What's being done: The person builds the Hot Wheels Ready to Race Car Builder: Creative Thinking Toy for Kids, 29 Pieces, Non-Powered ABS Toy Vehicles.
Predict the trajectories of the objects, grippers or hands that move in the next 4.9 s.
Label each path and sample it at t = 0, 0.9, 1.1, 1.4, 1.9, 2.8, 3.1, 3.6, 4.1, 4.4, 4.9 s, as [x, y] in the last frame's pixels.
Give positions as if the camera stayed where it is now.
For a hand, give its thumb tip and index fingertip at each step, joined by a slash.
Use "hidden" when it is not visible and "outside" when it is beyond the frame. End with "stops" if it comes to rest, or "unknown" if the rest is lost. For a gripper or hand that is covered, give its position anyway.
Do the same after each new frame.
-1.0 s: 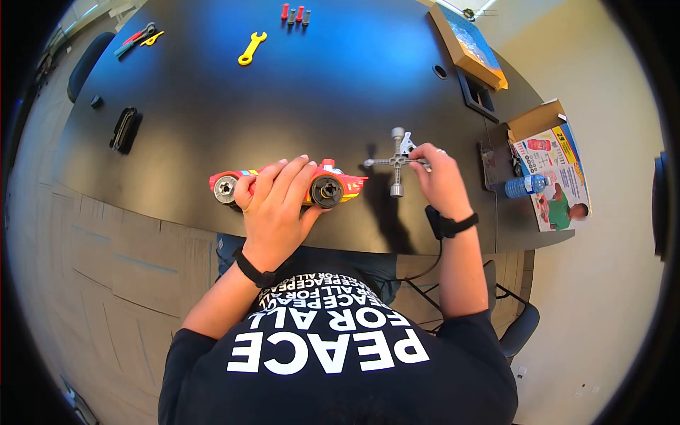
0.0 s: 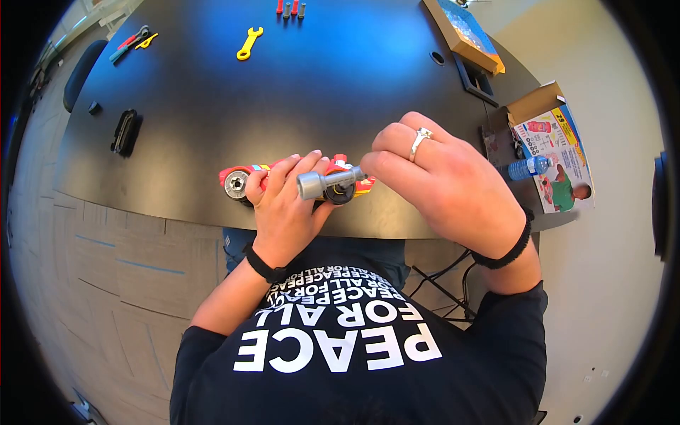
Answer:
red and yellow toy race car: [295, 182] [297, 186] [298, 184] [298, 184] [293, 174] [279, 156] [278, 158] [288, 157] [290, 151] [270, 144] [271, 142]
gray cross-shaped lug wrench: [345, 178] [347, 179] [415, 150] [422, 184] [415, 182] stops
silver bracket piece: [410, 130] [410, 130] [410, 130] [410, 130] [410, 130] [322, 209] [320, 213] [317, 219] [324, 208] [302, 196] [304, 190]
silver toy screw: hidden hidden hidden [434, 149] [434, 149] [434, 149] [434, 149] [434, 149] [434, 149] [434, 150] [368, 162]
left hand: [335, 195]/[326, 160] [337, 199]/[326, 163] [333, 199]/[326, 161] [308, 199]/[321, 160] [271, 193]/[280, 149] [275, 173]/[267, 150] [280, 178]/[269, 148] [290, 183]/[278, 147] [320, 220]/[271, 147] [300, 203]/[240, 137] [300, 198]/[235, 136]
right hand: [398, 177]/[381, 164] [370, 188]/[384, 171] [429, 156]/[438, 153] [431, 187]/[436, 190] [426, 153]/[427, 141] [329, 205]/[322, 196] [315, 223]/[312, 202] [320, 237]/[311, 216] [351, 209]/[357, 162] [432, 150]/[444, 137] [369, 167]/[370, 133]

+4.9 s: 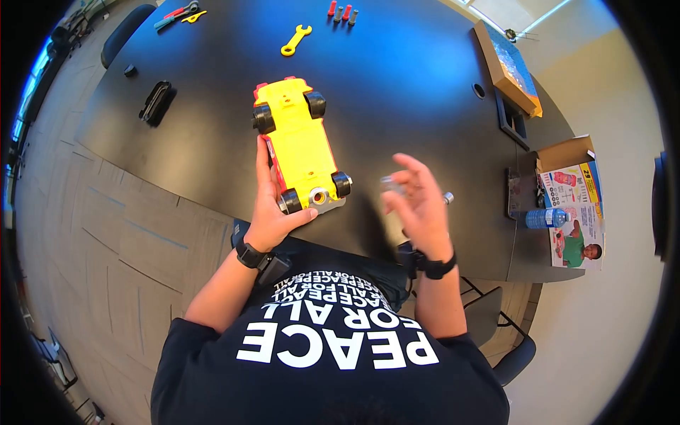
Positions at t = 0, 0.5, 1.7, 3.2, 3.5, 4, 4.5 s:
red and yellow toy race car: [299, 146] [298, 142] [299, 146] [302, 146] [338, 145] [358, 148] [373, 131]
gray cross-shaped lug wrench: [436, 206] [436, 206] [357, 199] [394, 191] [458, 209] [454, 221] [455, 213]
silver toy screw: [390, 185] [319, 195] [315, 194] [316, 202] hidden hidden hidden
left hand: [315, 207]/[264, 132] [318, 209]/[265, 132] [309, 200]/[287, 140] [308, 205]/[276, 139] [303, 201]/[294, 136] [312, 156]/[359, 148] [326, 140]/[376, 135]
right hand: [389, 190]/[398, 156] [311, 191]/[332, 181] [380, 203]/[377, 192] [409, 195]/[413, 186] [471, 214]/[464, 211] [469, 226]/[463, 223] [467, 224]/[463, 216]

